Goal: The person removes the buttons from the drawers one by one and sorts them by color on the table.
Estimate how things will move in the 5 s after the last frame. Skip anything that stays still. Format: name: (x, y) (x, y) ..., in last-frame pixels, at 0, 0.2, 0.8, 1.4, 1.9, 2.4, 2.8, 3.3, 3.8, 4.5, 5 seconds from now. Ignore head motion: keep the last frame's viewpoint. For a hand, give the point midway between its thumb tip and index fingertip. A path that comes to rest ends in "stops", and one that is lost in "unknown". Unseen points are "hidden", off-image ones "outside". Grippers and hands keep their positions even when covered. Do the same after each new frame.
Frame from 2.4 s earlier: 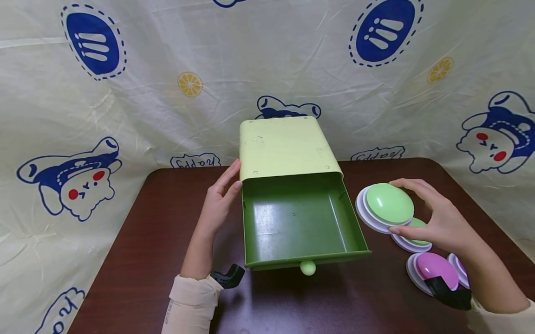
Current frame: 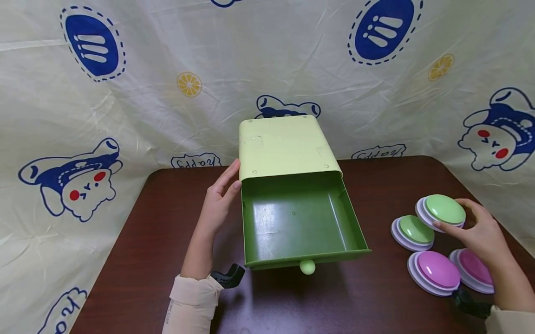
green button with white base: (441, 212) (446, 215) (455, 222) (455, 227) (452, 229) stops
right hand: (449, 212) (455, 214) (468, 220) (467, 226) (464, 228) (464, 230) (464, 226) (466, 211) (455, 199) (423, 210) (392, 249)

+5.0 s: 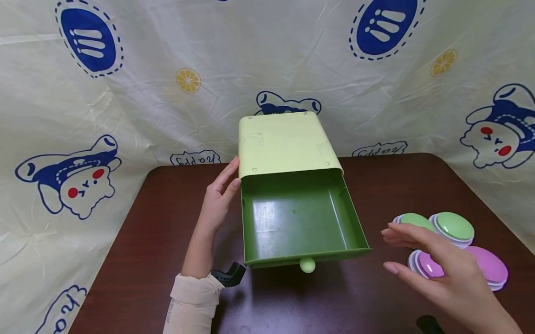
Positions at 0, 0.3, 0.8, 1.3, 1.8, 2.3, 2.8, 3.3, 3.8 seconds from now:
green drawer with round knob: (300, 220) (300, 220) (300, 220) (300, 220) (300, 219) (300, 212) (298, 201) (297, 195) (294, 189)
right hand: (393, 248) (365, 265) (337, 276) (322, 272) (320, 268) (319, 260) (318, 242) (313, 226) (307, 209)

